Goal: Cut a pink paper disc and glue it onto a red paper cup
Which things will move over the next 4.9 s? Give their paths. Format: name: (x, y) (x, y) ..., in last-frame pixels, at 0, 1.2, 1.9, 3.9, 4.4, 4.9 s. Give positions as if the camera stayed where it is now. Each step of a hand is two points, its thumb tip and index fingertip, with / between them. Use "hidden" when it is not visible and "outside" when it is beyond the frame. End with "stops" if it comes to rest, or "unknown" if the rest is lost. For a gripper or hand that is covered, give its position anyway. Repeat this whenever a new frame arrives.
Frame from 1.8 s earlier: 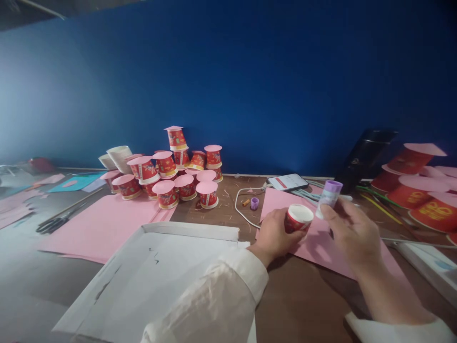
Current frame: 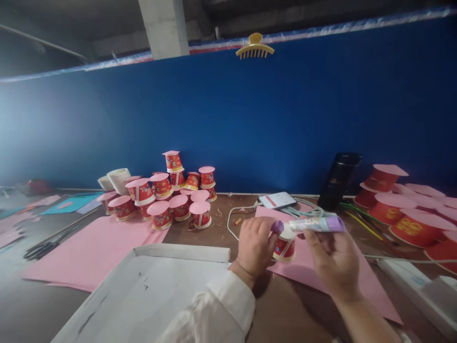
red paper cup: (284, 246) (284, 246) (284, 246) (284, 246) (282, 240) (266, 220)
purple and white glue stick: (316, 225) (307, 229) (306, 228) (358, 238) stops
purple glue stick cap: (277, 227) (283, 230) (281, 230) (339, 229) stops
left hand: (276, 228)/(276, 223) (281, 234)/(281, 227) (282, 235)/(283, 224) (263, 221)/(261, 214) (293, 256)/(277, 222) (278, 232)/(264, 213)
right hand: (304, 227)/(309, 223) (294, 232)/(301, 226) (295, 230)/(301, 225) (344, 218)/(344, 214) (331, 222)/(327, 225) (306, 228)/(304, 229)

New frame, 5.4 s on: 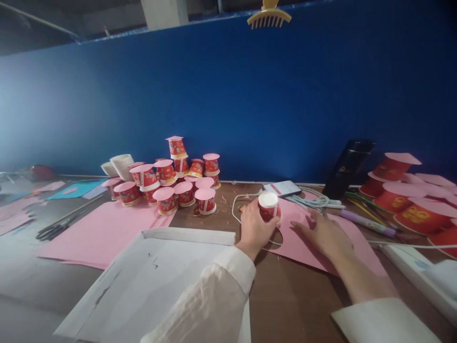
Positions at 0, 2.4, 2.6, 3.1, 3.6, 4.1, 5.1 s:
red paper cup: (268, 207) (276, 207) (280, 213) (281, 223) (281, 229) stops
pink paper disc: hidden hidden (316, 199) (304, 207) (295, 214) (289, 215) (288, 213)
left hand: (278, 217)/(266, 203) (283, 218)/(272, 201) (287, 226)/(275, 206) (289, 239)/(271, 210) (273, 205)/(272, 214) (287, 203)/(278, 220) (274, 209)/(271, 216)

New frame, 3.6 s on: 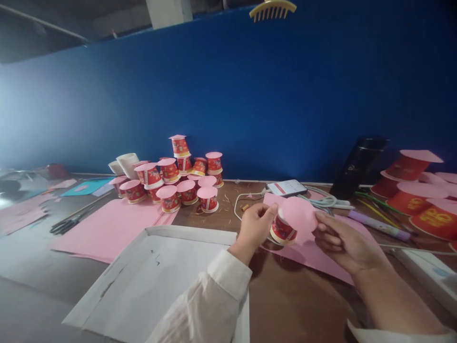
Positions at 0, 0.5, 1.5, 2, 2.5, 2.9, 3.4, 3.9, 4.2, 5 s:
pink paper disc: (298, 214) (292, 215) stops
left hand: (276, 205)/(275, 214) (289, 202)/(280, 219) (277, 209)/(273, 215) (279, 209)/(274, 216) (280, 211)/(276, 216) (282, 211)/(276, 216) (281, 213)/(277, 215) (280, 213)/(274, 201) (278, 212)/(288, 206) (279, 213)/(286, 205)
right hand: (316, 212)/(321, 225) (307, 215)/(315, 226) (303, 213)/(312, 225) (298, 214)/(312, 227) (297, 214)/(308, 227) (295, 214)/(308, 228) (296, 214)/(309, 228) (297, 215)/(300, 206) (300, 215)/(291, 207) (301, 215)/(290, 207)

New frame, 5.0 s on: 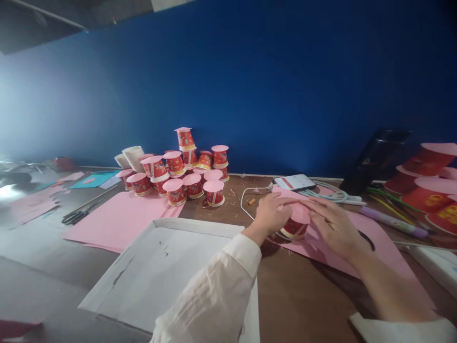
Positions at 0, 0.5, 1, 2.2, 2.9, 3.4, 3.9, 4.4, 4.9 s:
left hand: (288, 207)/(295, 200) (287, 207)/(296, 199) (288, 206)/(291, 194) (300, 214)/(286, 195) (301, 215)/(283, 196) (285, 208)/(283, 189) (294, 217)/(292, 198) (287, 214)/(290, 204) (287, 215)/(290, 204)
right hand: (311, 210)/(299, 202) (311, 209)/(298, 201) (310, 208)/(294, 201) (302, 213)/(309, 192) (304, 213)/(309, 193) (301, 223)/(313, 191) (292, 234)/(306, 197) (293, 234)/(302, 202) (292, 233)/(303, 202)

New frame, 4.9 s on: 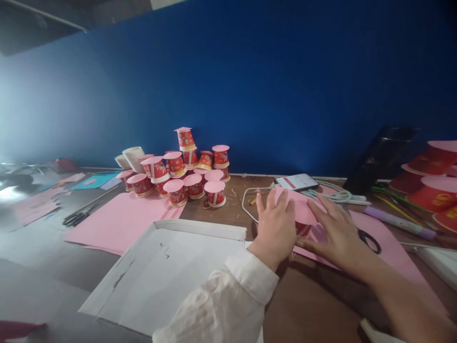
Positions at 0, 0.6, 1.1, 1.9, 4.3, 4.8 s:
left hand: (290, 216)/(292, 204) (292, 215)/(294, 197) (292, 216)/(295, 201) (290, 218)/(293, 197) (305, 214)/(279, 193) unknown
right hand: (294, 234)/(305, 202) (296, 215)/(298, 197) (293, 215)/(294, 201) (301, 220)/(306, 197) (308, 212)/(309, 198) (309, 212)/(310, 198)

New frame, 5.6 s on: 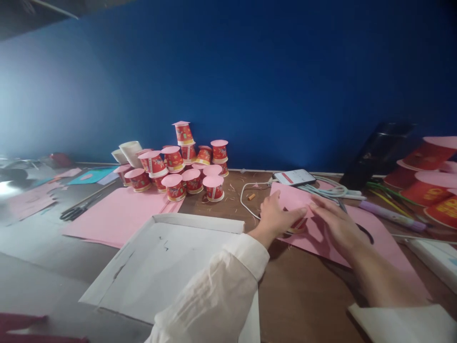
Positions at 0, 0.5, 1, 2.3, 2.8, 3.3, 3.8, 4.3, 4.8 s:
right hand: (309, 201)/(308, 193) (308, 203)/(308, 194) (307, 205)/(307, 193) (304, 208)/(300, 196) (300, 205)/(293, 194) (300, 204)/(293, 195) (300, 204)/(298, 195) (300, 207)/(298, 195) (299, 208)/(300, 194)

